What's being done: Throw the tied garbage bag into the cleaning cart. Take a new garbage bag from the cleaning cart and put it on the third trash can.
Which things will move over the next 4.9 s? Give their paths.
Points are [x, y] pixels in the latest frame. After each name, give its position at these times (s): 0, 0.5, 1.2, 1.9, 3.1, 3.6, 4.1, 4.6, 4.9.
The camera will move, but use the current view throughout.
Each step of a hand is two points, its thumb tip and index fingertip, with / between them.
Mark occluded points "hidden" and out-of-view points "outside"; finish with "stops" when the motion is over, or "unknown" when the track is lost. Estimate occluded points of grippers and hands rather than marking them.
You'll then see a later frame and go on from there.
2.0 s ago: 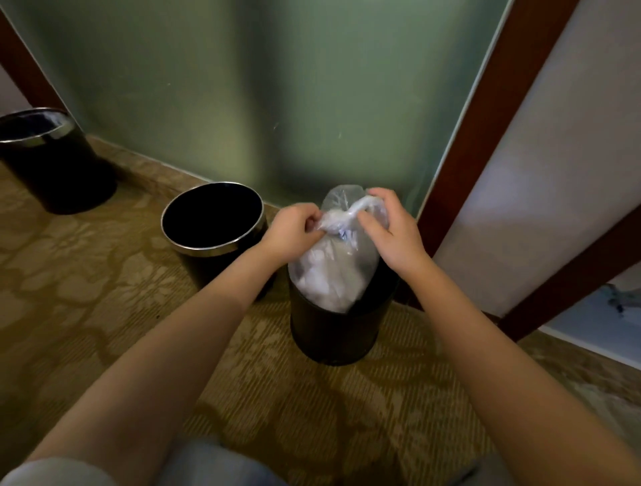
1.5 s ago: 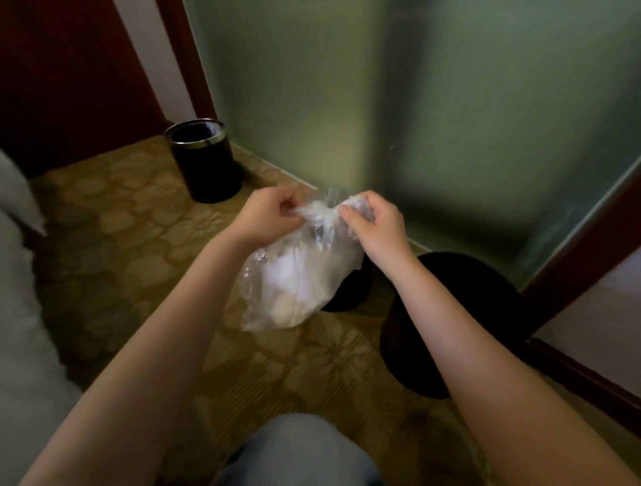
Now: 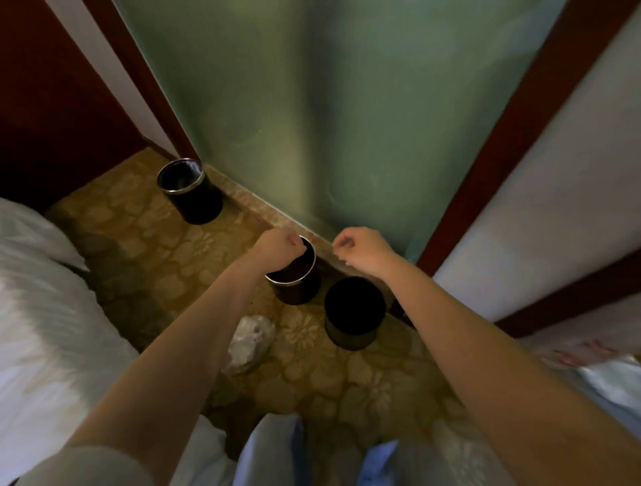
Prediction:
clear empty plastic bin liner: hidden outside outside outside [434, 451] [354, 249] [362, 250] [355, 277] [353, 283]
left hand: [302, 245]/[299, 248] [601, 278]/[599, 282] outside outside [462, 483]/outside [359, 281]/[351, 295] [359, 275]/[347, 276] [349, 290]/[342, 294] [335, 288]/[330, 289]
right hand: [335, 247]/[331, 247] outside outside outside [465, 442]/[446, 408] [384, 313]/[366, 276] [369, 279]/[373, 277] [358, 300]/[362, 292] [367, 303]/[373, 300]

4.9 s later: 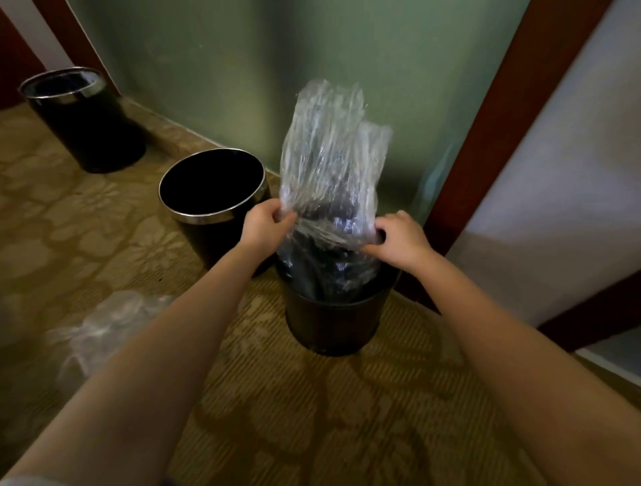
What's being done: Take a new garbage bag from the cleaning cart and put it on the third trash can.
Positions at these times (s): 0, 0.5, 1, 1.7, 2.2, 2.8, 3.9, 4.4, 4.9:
clear empty plastic bin liner: [330, 195] [338, 210] [339, 227] [335, 230] [347, 236] [343, 214] [349, 233] [347, 229] [342, 269]
left hand: [295, 214]/[285, 219] [316, 246]/[304, 228] [298, 223]/[292, 220] [279, 207]/[245, 198] [340, 204]/[333, 219] [375, 281]/[379, 234] [290, 246]/[290, 251] [305, 288]/[301, 287] [275, 323]/[276, 316]
right hand: [361, 246]/[372, 241] [364, 221]/[367, 217] [371, 223]/[395, 195] [364, 225]/[380, 228] [347, 215]/[365, 227] [386, 194]/[390, 206] [389, 262]/[380, 261] [367, 273]/[370, 276] [382, 330]/[383, 328]

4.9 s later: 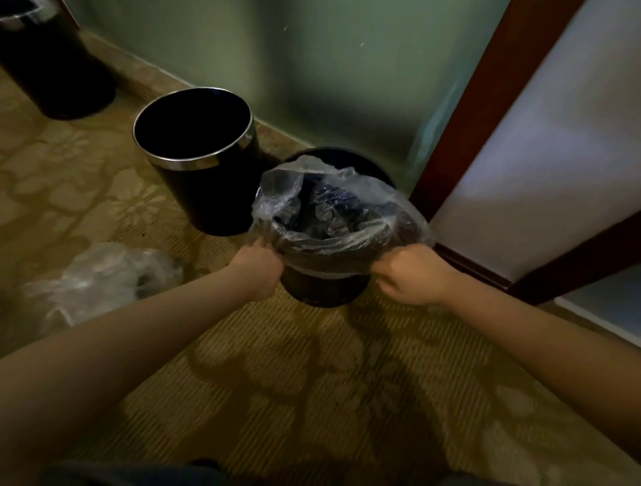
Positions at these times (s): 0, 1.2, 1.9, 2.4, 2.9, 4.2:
clear empty plastic bin liner: [335, 218] [338, 197] [337, 213] [334, 212] [329, 208] [336, 217]
left hand: [267, 272]/[268, 267] [316, 169]/[309, 137] [302, 175]/[291, 191] [273, 197]/[254, 200] [257, 235]/[249, 228] [323, 242]/[295, 242]
right hand: [377, 277]/[377, 276] [346, 159]/[358, 121] [356, 172]/[372, 177] [310, 210]/[314, 198] [303, 255]/[296, 222] [313, 314]/[313, 313]

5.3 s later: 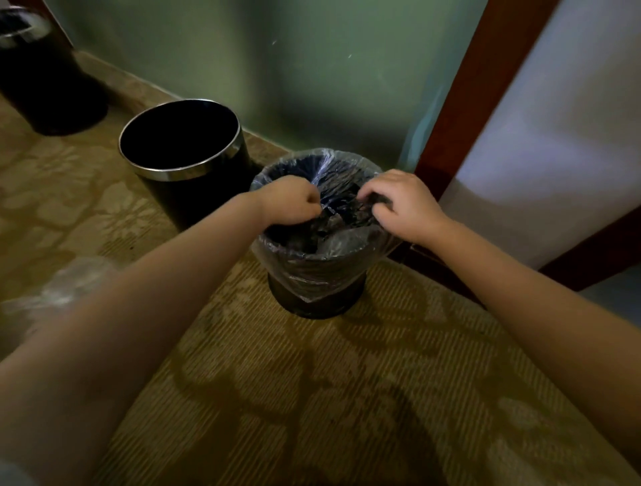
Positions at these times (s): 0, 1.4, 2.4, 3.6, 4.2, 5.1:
clear empty plastic bin liner: [322, 220] [318, 220] [304, 217] [311, 196] stops
black trash can outer sleeve with chrome rim: [188, 162] [188, 162] [188, 162] [171, 163] outside [358, 83]
left hand: [321, 209]/[317, 214] [294, 215]/[294, 214] [284, 177]/[264, 165] [133, 187]/[98, 157] outside outside
right hand: [376, 200]/[357, 197] [323, 234]/[331, 235] [322, 176]/[333, 144] [213, 170]/[232, 126] [271, 12]/outside [462, 10]/[455, 37]

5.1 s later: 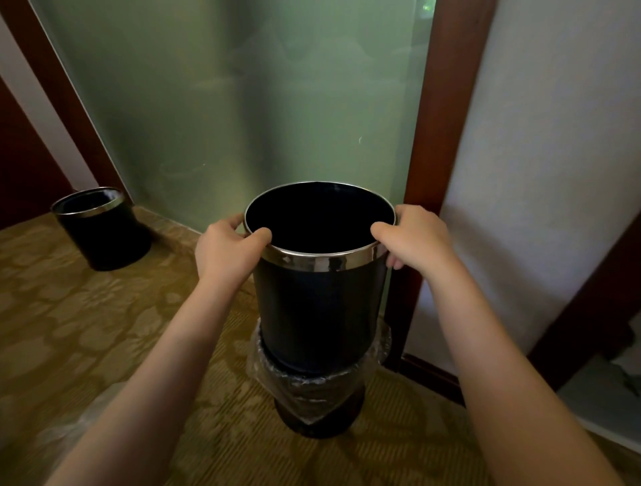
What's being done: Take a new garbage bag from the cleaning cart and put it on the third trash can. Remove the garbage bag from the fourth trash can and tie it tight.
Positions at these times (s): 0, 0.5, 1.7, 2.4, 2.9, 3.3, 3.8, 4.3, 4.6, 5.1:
tied translucent garbage bag with white trash: [85, 421] [85, 421] [85, 421] [100, 419] [60, 369] outside hidden hidden hidden hidden
black trash can outer sleeve with chrome rim: [320, 273] [310, 306] [311, 354] stops
left hand: [268, 230]/[257, 216] [258, 273]/[243, 255] [176, 348]/[170, 347] [98, 419]/[102, 424] [84, 322]/[89, 329] outside/[25, 113] outside unknown
right hand: [377, 227]/[380, 234] [352, 273]/[369, 266] [227, 358]/[223, 350] [151, 387]/[153, 367] [114, 341]/[126, 329] [16, 69]/[48, 81] unknown

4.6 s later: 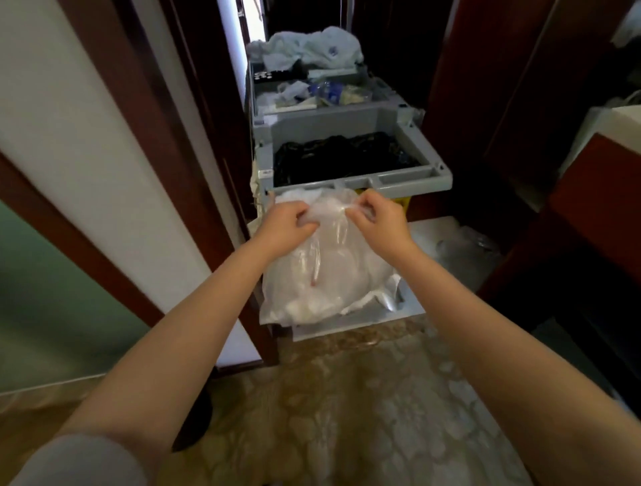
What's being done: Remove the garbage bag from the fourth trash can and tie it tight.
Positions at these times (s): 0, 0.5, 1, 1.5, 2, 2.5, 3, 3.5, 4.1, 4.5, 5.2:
tied translucent garbage bag with white trash: [322, 261] [331, 127] [338, 115] [361, 159] [363, 161] hidden hidden hidden hidden hidden hidden
left hand: [316, 223]/[305, 230] [321, 102]/[322, 101] [327, 108]/[324, 104] [351, 160]/[334, 154] [310, 142]/[302, 141] [252, 292]/[234, 296] outside unknown
right hand: [347, 210]/[357, 215] [350, 99]/[353, 105] [353, 103]/[357, 104] [369, 161]/[364, 159] [328, 143]/[322, 145] [268, 253]/[255, 258] outside unknown

